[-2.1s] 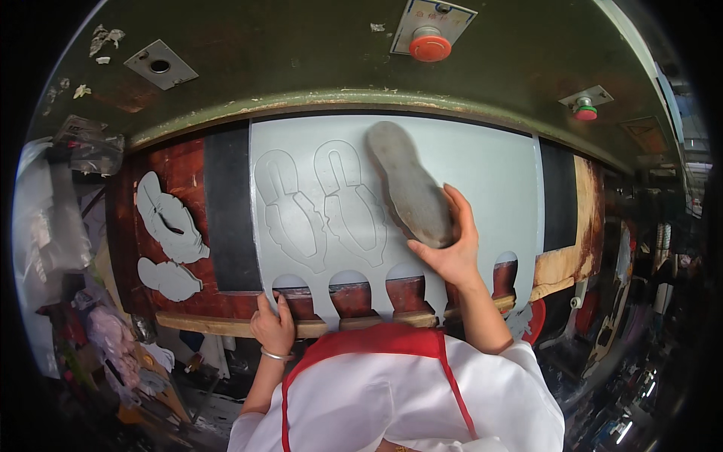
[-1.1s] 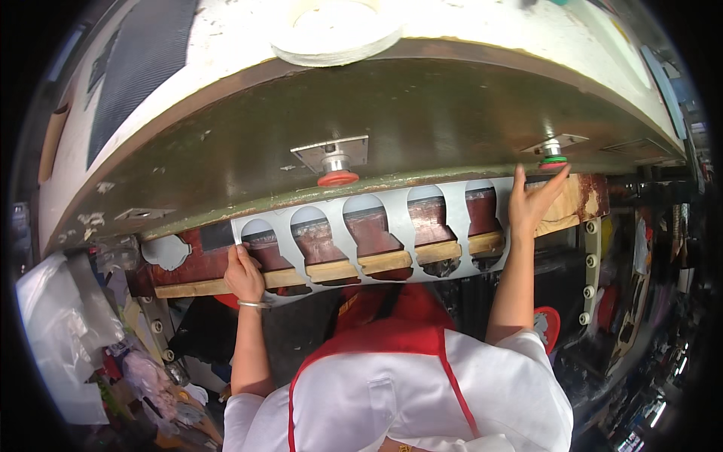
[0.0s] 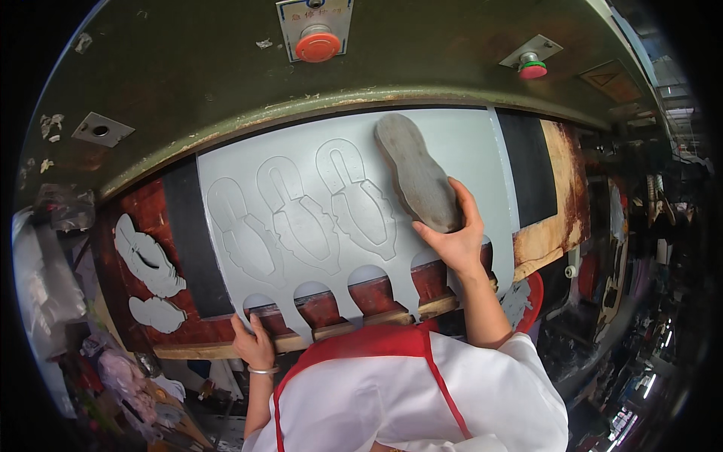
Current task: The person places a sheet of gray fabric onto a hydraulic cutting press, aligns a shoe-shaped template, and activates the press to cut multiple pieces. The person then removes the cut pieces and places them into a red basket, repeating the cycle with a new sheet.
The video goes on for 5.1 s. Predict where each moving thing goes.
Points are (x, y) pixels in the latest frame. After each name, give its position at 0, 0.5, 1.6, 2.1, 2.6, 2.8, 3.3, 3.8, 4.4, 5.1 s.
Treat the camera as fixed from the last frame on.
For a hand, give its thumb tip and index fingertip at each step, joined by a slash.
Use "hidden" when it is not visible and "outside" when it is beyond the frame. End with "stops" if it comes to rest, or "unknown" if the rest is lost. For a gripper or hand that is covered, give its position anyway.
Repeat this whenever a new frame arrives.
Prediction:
shoe-shaped cutting die: (418, 175) (418, 108) (418, 108) (428, 110) (428, 139) (428, 139) (428, 139) (428, 139) (439, 225) (547, 272)
gray fabric sheet: (359, 215) (346, 189) (368, 138) (350, 175) (345, 178) (326, 191) (337, 197) (377, 215) (369, 237) (469, 257)
worn wooden sliding board: (554, 232) (557, 170) (593, 156) (566, 155) (572, 173) (570, 182) (570, 186) (543, 188) (560, 222) (560, 222)
left hand: (250, 315)/(238, 310) (222, 257)/(222, 258) (195, 221)/(200, 227) (215, 272)/(198, 267) (210, 261)/(198, 258) (209, 259)/(202, 257) (204, 255)/(201, 253) (221, 303)/(222, 296) (238, 333)/(229, 320) (456, 285)/(464, 277)
right hand: (415, 224)/(444, 178) (483, 84)/(535, 82) (463, 136)/(488, 122) (439, 140)/(466, 117) (495, 120)/(513, 111) (511, 71)/(562, 75) (509, 157)/(529, 151) (506, 219)/(502, 226) (451, 281)/(483, 250) (496, 285)/(517, 265)

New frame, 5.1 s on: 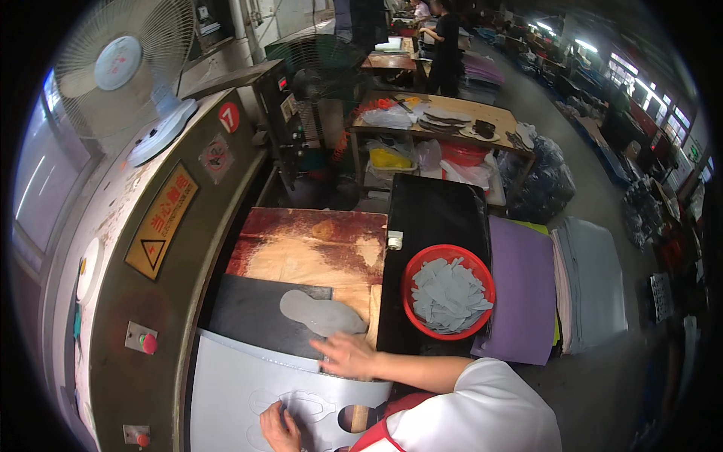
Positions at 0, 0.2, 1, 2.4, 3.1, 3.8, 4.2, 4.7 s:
gray fabric sheet: (254, 401) (256, 404) (250, 396) (276, 414) (275, 419) (254, 433) stops
bunch of gray cut pieces: (299, 407) (290, 410) (296, 404) (219, 404) (224, 449) outside outside (298, 438)
left hand: (284, 413)/(279, 405) (303, 407)/(295, 395) (294, 412)/(288, 391) (200, 409)/(205, 404) outside outside outside/(259, 451) (304, 443)/(293, 431)
right hand: (326, 365)/(312, 341) (323, 392)/(304, 373) (399, 327)/(401, 313) (344, 402)/(339, 393) (309, 421)/(314, 418) (320, 437)/(295, 422) (310, 418)/(299, 417) (299, 409)/(293, 412)

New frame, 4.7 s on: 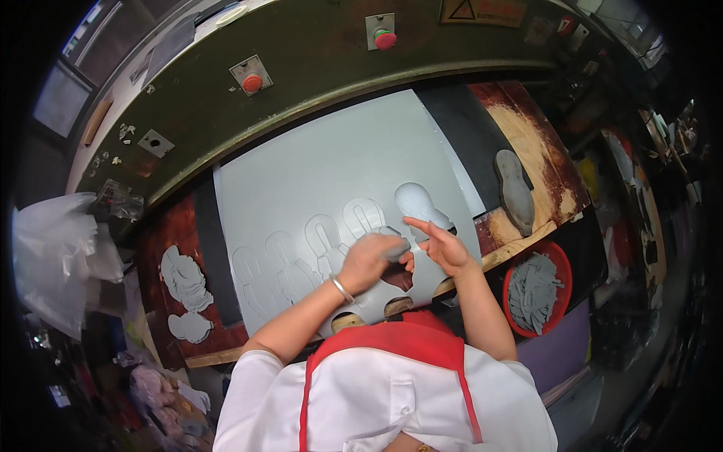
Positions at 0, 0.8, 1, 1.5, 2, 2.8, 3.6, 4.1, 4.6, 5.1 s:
gray fabric sheet: (333, 203) (333, 203) (333, 203) (333, 203) (333, 203) (333, 203) (333, 203) (333, 203) (299, 207) (252, 219)
bunch of gray cut pieces: (386, 243) (331, 272) (316, 255) hidden hidden hidden hidden (205, 220) (182, 262) (182, 262)
left hand: (384, 251)/(392, 234) (348, 289)/(349, 265) (320, 253)/(324, 247) (278, 273)/(277, 257) (303, 287)/(301, 267) (231, 217)/(226, 214) (201, 176)/(193, 183) (178, 215)/(184, 207) (256, 284)/(261, 270) (275, 287)/(270, 265)
right hand: (426, 225)/(407, 222) (356, 237)/(364, 269) (353, 250)/(362, 269) (314, 294)/(322, 282) (329, 298)/(307, 285) (487, 283)/(486, 278) (519, 417)/(526, 420) (477, 243)/(482, 226) (291, 268)/(314, 279) (299, 245)/(306, 270)

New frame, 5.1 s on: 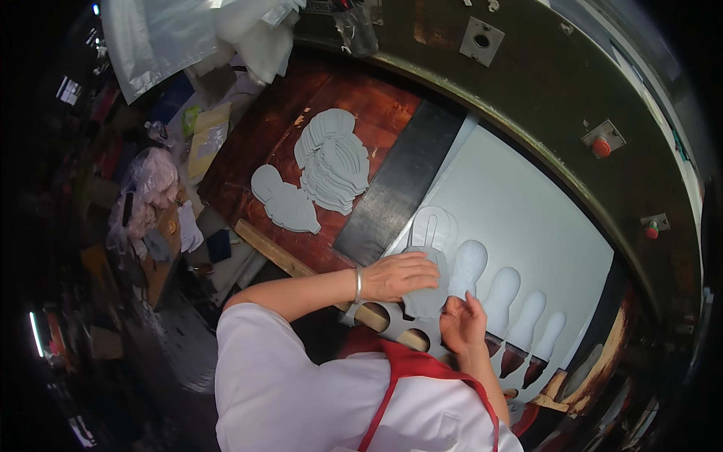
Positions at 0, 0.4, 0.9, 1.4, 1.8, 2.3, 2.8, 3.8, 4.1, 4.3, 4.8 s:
shoe-shaped cutting die: (582, 371) (582, 371) (582, 371) (582, 371) (582, 371) (582, 371) (582, 371) (582, 371) (582, 371) (582, 371) (586, 347)
gray fabric sheet: (503, 254) (503, 254) (503, 254) (531, 296) (545, 297) (542, 296) (559, 320) (549, 287) (550, 288) (547, 289) (498, 242)
small stack of gray cut pieces: (427, 266) (251, 157) (279, 198) (283, 207) hidden hidden hidden hidden hidden hidden hidden
left hand: (412, 292)/(439, 281) (242, 158)/(240, 145) (301, 235)/(305, 209) (370, 234)/(368, 222) (367, 212)/(361, 207) (406, 184)/(395, 175) unknown
right hand: (473, 291)/(458, 315) (523, 329)/(520, 332) (543, 333)/(542, 332) (542, 355)/(546, 356) (548, 364)/(548, 365) (547, 355)/(549, 358) (548, 358)/(550, 358) (542, 350)/(550, 348) (543, 349)/(550, 348) (545, 352)/(552, 351) (559, 354)/(579, 352)

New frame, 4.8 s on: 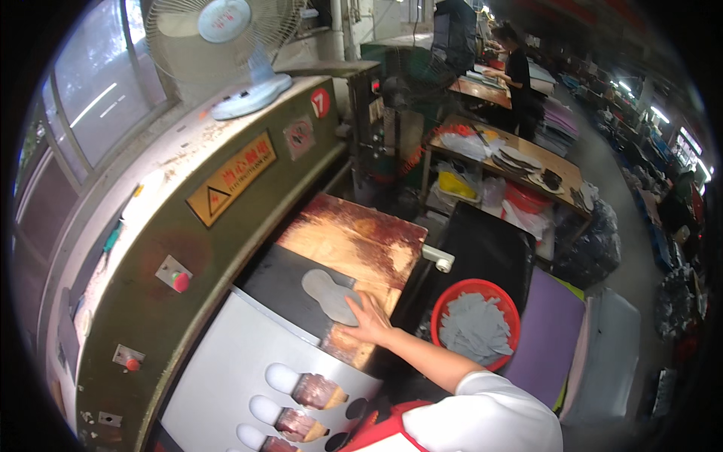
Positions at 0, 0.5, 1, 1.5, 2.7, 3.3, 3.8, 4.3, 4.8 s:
shoe-shaped cutting die: (332, 297) (328, 295) (310, 340) (271, 367) stops
right hand: (343, 330)/(346, 297) (338, 325)/(340, 292) (319, 375)/(324, 339) (287, 397)/(281, 367) (292, 395)/(287, 362) (292, 392)/(286, 358) unknown

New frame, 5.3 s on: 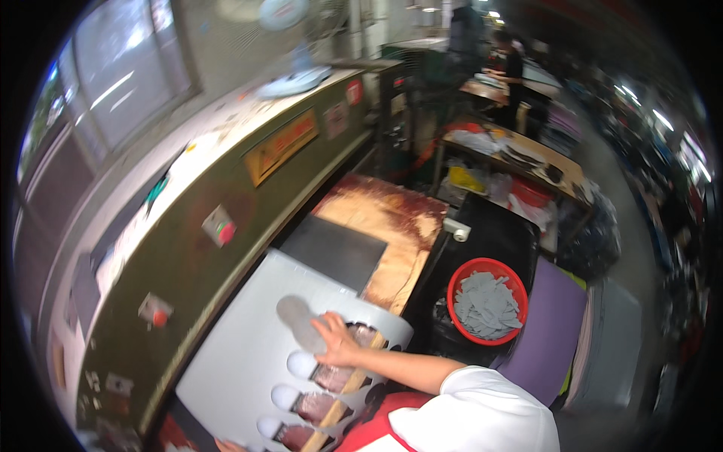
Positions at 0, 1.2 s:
shoe-shaped cutting die: (303, 324) (209, 381)
gray fabric sheet: (271, 356) (240, 361)
worn wooden sliding board: (390, 224) (363, 234)
left hand: (225, 440)/(217, 439) (224, 425)/(217, 423)
right hand: (319, 355)/(314, 319) (251, 261)/(255, 240)

